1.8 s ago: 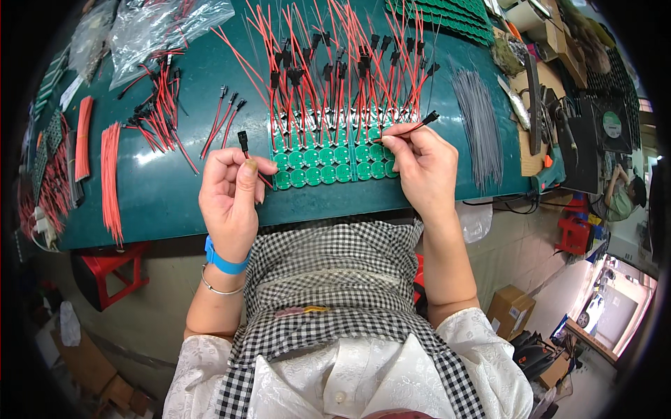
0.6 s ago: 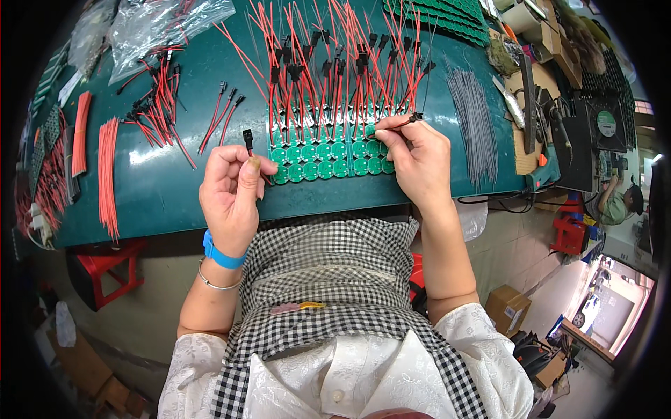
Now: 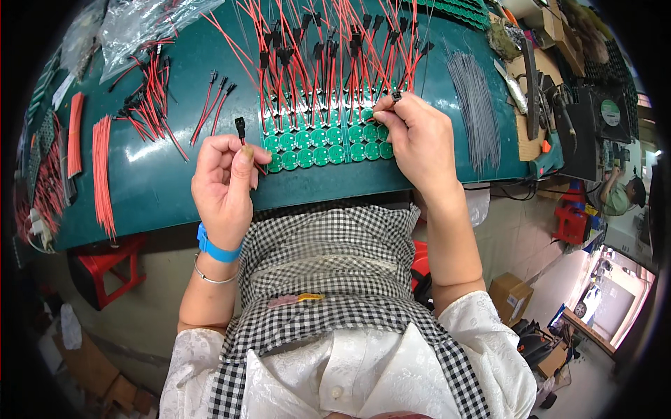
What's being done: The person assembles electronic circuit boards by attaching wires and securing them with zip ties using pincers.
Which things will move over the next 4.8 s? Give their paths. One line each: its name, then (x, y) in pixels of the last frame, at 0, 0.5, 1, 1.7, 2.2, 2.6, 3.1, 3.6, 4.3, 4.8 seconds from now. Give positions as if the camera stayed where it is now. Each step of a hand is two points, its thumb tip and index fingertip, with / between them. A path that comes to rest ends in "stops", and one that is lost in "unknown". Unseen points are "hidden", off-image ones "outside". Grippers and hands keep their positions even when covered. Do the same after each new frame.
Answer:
red and black wire with connector: (390, 102) (370, 91) hidden hidden hidden hidden hidden hidden hidden hidden
red and black wire with connector: (247, 148) (243, 146) (351, 157) (423, 119) (420, 123) (418, 124) (391, 100) hidden hidden hidden
red and black wire with connector: (211, 109) (211, 109) (211, 109) (220, 116) (201, 116) (183, 143) (274, 158) (386, 185) (441, 119) (433, 118)
left hand: (247, 148)/(244, 148) (243, 148)/(243, 149) (334, 183)/(334, 171) (215, 132)/(202, 136) (200, 131)/(197, 143) (171, 132)/(177, 126) (276, 156)/(289, 148) (355, 204)/(361, 203) (236, 136)/(230, 131) (216, 125)/(198, 130)
right hand: (381, 112)/(389, 109) (366, 110)/(379, 110) (354, 148)/(350, 143) (395, 120)/(396, 118) (395, 120)/(396, 116) (393, 120)/(394, 115) (379, 112)/(395, 115) (367, 204)/(359, 187) (412, 123)/(411, 122) (408, 120)/(408, 120)

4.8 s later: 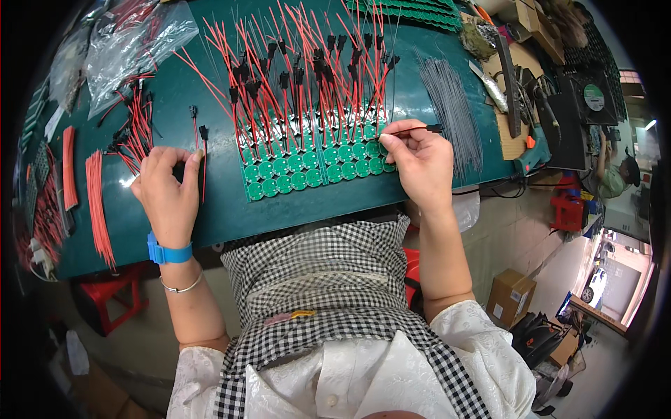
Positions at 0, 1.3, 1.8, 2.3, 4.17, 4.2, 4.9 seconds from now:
red and black wire with connector: (409, 130) (399, 124) (402, 124) (387, 115) (375, 95) (375, 95) hidden
red and black wire with connector: (204, 162) (192, 169) (205, 173) (208, 173) (418, 126) (418, 126) (392, 103)
left hand: (201, 156)/(185, 162) (201, 171)/(203, 155) (219, 178)/(220, 168) (221, 180)/(224, 168) (246, 183)/(242, 185) (246, 183)/(242, 186) (247, 207)/(241, 206)
right hand: (384, 135)/(384, 135) (378, 133)/(379, 128) (379, 132)/(381, 127) (369, 127)/(381, 131) (394, 130)/(393, 128) (393, 130)/(392, 128) (377, 124)/(388, 125)

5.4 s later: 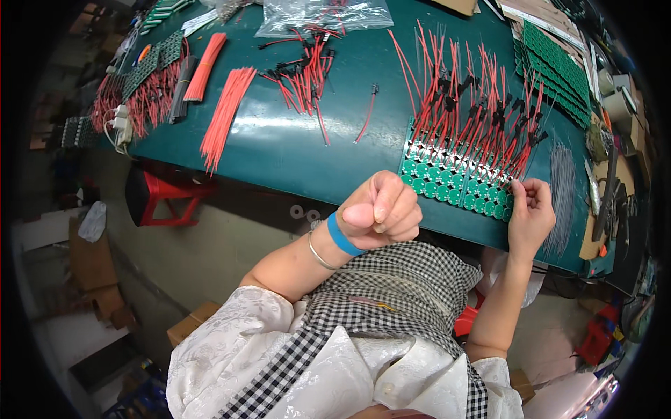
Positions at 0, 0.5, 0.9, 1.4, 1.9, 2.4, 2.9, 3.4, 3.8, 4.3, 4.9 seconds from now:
bunch of red wires: (224, 115) (224, 115) (224, 115) (224, 115) (224, 115) (225, 104) (218, 111) (184, 89) (357, 120) (379, 115) (377, 127)
bunch of dark gray wires: hidden hidden hidden hidden (553, 212) (556, 203) (562, 208) (590, 225) (562, 208) (527, 192) (488, 161)
left hand: (336, 215)/(375, 219) (321, 226)/(363, 230) (293, 129)/(272, 116) (209, 120)/(200, 122) (228, 118)/(212, 119) (216, 109)/(212, 114) (209, 114)/(208, 115) (203, 108)/(207, 105) (362, 151)/(366, 147) (401, 164)/(403, 162) (409, 170)/(406, 165)
right hand: (516, 180)/(523, 186) (522, 187)/(523, 190) (566, 205)/(573, 202) (565, 206)/(574, 203) (564, 211)/(573, 217) (558, 208)/(564, 206) (564, 218)/(567, 209) (584, 226)/(582, 223) (544, 206)/(544, 204) (503, 193)/(504, 186) (441, 177)/(444, 172)

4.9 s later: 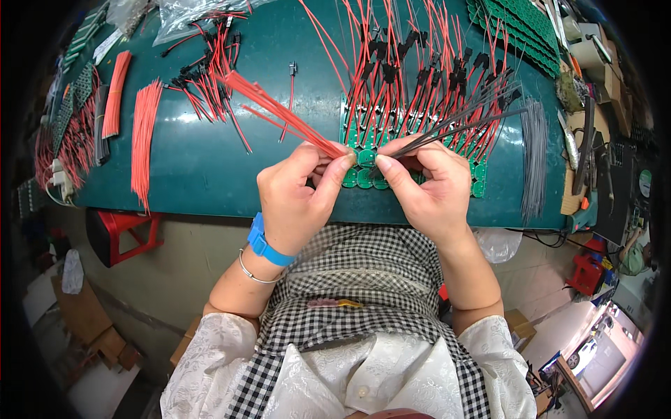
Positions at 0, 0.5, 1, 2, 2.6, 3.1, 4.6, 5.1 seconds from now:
bunch of red wires: (290, 120) (295, 125) (331, 105) (337, 100) (361, 109) (370, 103) (363, 111) (363, 116)
bunch of dark gray wires: (440, 131) (433, 131) (379, 100) (441, 127) (447, 139) (453, 131) (430, 121) (470, 141)
left hand: (343, 157)/(339, 152) (345, 160)/(344, 150) (344, 158)/(344, 130) (361, 157)/(359, 149) (364, 159)/(361, 150) (359, 158)/(360, 136) (379, 156)/(372, 149) (376, 158)/(370, 154)
right hand: (383, 160)/(386, 152) (379, 156)/(384, 149) (371, 151)/(375, 131) (393, 151)/(397, 147) (407, 161)/(410, 153) (410, 148)/(411, 145) (411, 155)/(414, 138) (428, 161)/(429, 159)

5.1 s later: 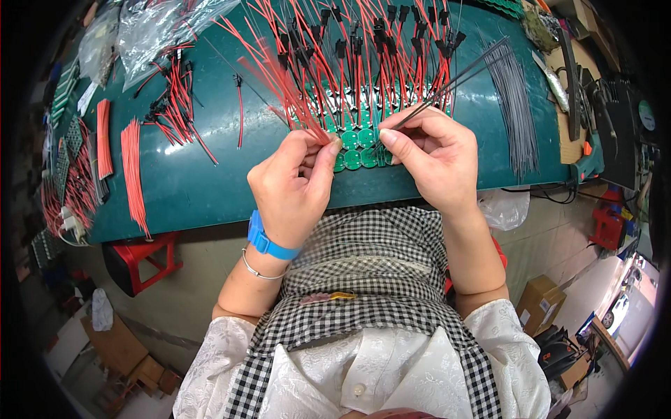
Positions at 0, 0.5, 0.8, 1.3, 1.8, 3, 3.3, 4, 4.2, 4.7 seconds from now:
bunch of red wires: (300, 106) (314, 93) (293, 90) (292, 104) (304, 100) (309, 101) (326, 101) (363, 90) (350, 90) (336, 95)
bunch of dark gray wires: (428, 103) (418, 102) (418, 103) (388, 95) (431, 109) (394, 95) (405, 95) (442, 93) (439, 93) (426, 98)
left hand: (335, 143)/(327, 140) (335, 144)/(328, 123) (342, 144)/(339, 133) (345, 142)/(342, 134) (346, 142)/(343, 132) (362, 142)/(358, 134) (364, 141)/(360, 135) (360, 139)/(361, 123) (361, 139)/(360, 116) (382, 138)/(380, 131)
right hand: (386, 134)/(388, 132) (379, 126)/(382, 124) (379, 127)/(382, 124) (368, 130)/(369, 123) (397, 133)/(401, 128) (384, 130)/(384, 114) (398, 130)/(400, 111) (413, 123)/(417, 119) stops

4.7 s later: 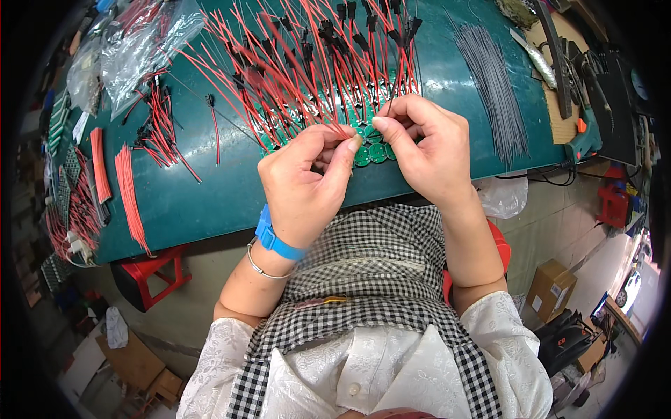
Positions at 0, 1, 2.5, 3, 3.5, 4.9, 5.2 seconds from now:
bunch of red wires: (302, 103) (316, 126) (342, 118) (333, 128) (359, 149) (368, 111) (370, 113)
bunch of dark gray wires: (495, 94) (504, 108) (447, 79) (440, 84) (440, 84) (458, 89) (426, 82)
left hand: (352, 139)/(350, 133) (356, 138)/(352, 132) (368, 132)/(366, 126) (370, 131)/(367, 126) (370, 134)/(368, 127) (382, 126)/(374, 89) (379, 127)/(371, 85)
right hand: (379, 120)/(387, 116) (509, 112)/(516, 101) (401, 117)/(402, 114) (398, 118)/(398, 113) (399, 119)/(401, 115) (423, 117)/(419, 113) (403, 120)/(402, 116)

